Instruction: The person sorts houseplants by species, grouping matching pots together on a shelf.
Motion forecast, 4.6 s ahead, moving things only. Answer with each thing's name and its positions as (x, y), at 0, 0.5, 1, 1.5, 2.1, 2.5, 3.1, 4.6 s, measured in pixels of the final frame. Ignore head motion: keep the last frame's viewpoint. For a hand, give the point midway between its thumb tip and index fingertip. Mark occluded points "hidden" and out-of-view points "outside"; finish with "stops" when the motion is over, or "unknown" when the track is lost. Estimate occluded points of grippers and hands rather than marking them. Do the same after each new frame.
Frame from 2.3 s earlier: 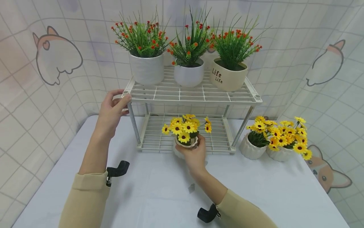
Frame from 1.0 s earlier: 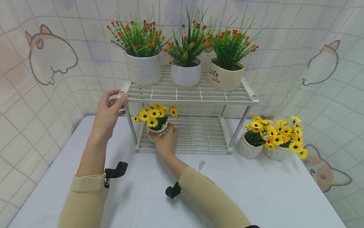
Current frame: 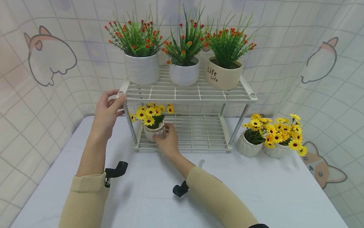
ribbed white pot of yellow flowers: (251, 137) (251, 137) (251, 137) (251, 137) (251, 137) (252, 137) (253, 137) (260, 139)
right hand: (160, 129) (171, 139) (191, 145) (222, 143) (251, 147) (252, 141) (252, 137) (255, 140)

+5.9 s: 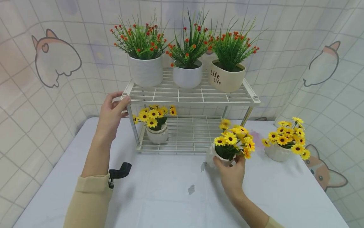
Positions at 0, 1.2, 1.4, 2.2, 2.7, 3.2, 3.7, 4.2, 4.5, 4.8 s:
ribbed white pot of yellow flowers: (230, 148) (191, 126) (188, 125) stops
right hand: (223, 149) (188, 128) (185, 128) (190, 133) (200, 143) (225, 152) (259, 154) (279, 149) (283, 146) (282, 145)

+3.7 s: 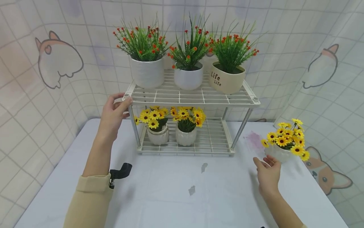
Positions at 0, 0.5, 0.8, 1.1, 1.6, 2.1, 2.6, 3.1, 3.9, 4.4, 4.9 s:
wide white pot of yellow flowers: (283, 143) (283, 143) (283, 143) (283, 143) (283, 142) (284, 143) (285, 147) (275, 148) (252, 149) (234, 144) (223, 136)
right hand: (259, 155) (279, 150) (283, 147) (282, 146) (281, 144) (282, 145) (281, 148) (270, 150) (245, 150) (228, 147) (218, 138)

